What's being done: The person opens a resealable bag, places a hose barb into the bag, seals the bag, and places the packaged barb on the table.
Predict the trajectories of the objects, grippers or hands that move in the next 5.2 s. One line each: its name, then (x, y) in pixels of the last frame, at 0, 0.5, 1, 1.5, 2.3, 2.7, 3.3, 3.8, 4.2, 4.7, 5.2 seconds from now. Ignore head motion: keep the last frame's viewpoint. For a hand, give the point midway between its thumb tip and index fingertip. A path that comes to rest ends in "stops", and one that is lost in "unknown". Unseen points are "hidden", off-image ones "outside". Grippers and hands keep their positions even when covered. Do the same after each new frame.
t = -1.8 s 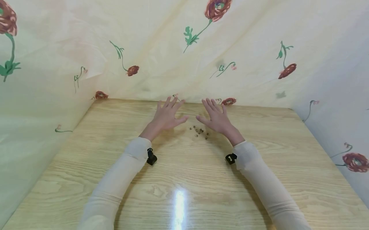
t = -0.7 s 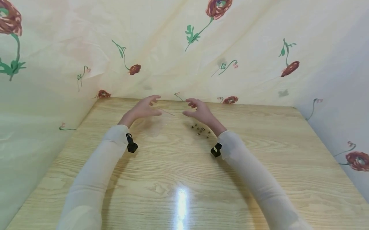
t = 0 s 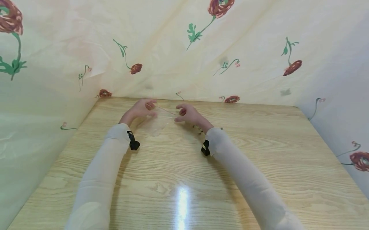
clear resealable plastic bag: (159, 121) (159, 121) (159, 121) (160, 120) (159, 122) (159, 118) (167, 109) (174, 112) (179, 110) (181, 109) (185, 106)
left hand: (162, 108) (163, 109) (164, 111) (164, 113) (166, 111) (167, 104) (172, 97) (184, 98) (189, 98) (191, 98) (189, 93)
right hand: (181, 114) (180, 116) (179, 116) (179, 118) (180, 117) (181, 112) (186, 106) (193, 103) (196, 105) stops

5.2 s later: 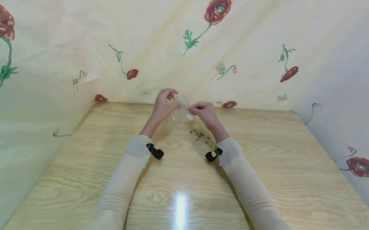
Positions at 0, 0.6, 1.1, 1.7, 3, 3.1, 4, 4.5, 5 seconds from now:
left hand: (185, 99) (190, 104) stops

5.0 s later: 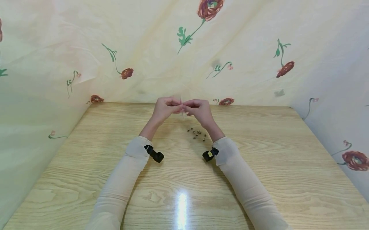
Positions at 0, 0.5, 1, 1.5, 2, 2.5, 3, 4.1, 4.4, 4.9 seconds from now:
left hand: (188, 105) (189, 105) (189, 105) (188, 105) (188, 105) (187, 105) (185, 105) (181, 103) stops

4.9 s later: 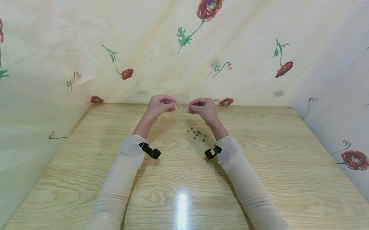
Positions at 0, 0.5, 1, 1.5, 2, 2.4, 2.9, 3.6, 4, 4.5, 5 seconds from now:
left hand: (181, 103) (184, 103) (191, 104) (191, 109) (189, 111) (192, 113) stops
right hand: (195, 105) (194, 105) (194, 105) (192, 107) (194, 109) (195, 110) (195, 110) (199, 108) (206, 115) (216, 123) (222, 125)

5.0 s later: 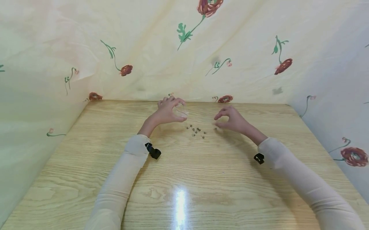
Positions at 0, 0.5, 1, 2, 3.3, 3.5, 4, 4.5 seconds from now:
small metal hose barb: (216, 129) (216, 129) (216, 129) (215, 129) (213, 126) (211, 123) (208, 117) (202, 109)
right hand: (222, 122) (223, 126) (223, 129) (222, 130) (221, 126) (219, 123) (215, 117) (208, 110)

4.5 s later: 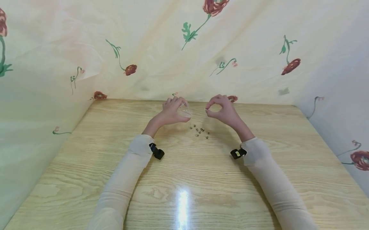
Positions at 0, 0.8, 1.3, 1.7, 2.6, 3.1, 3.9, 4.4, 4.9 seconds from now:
small metal hose barb: (206, 110) (194, 103) (190, 106) (189, 107) hidden hidden hidden hidden hidden
right hand: (212, 110) (202, 104) (198, 107) (197, 109) (196, 109) (197, 109) (204, 109) (210, 117) (213, 127)

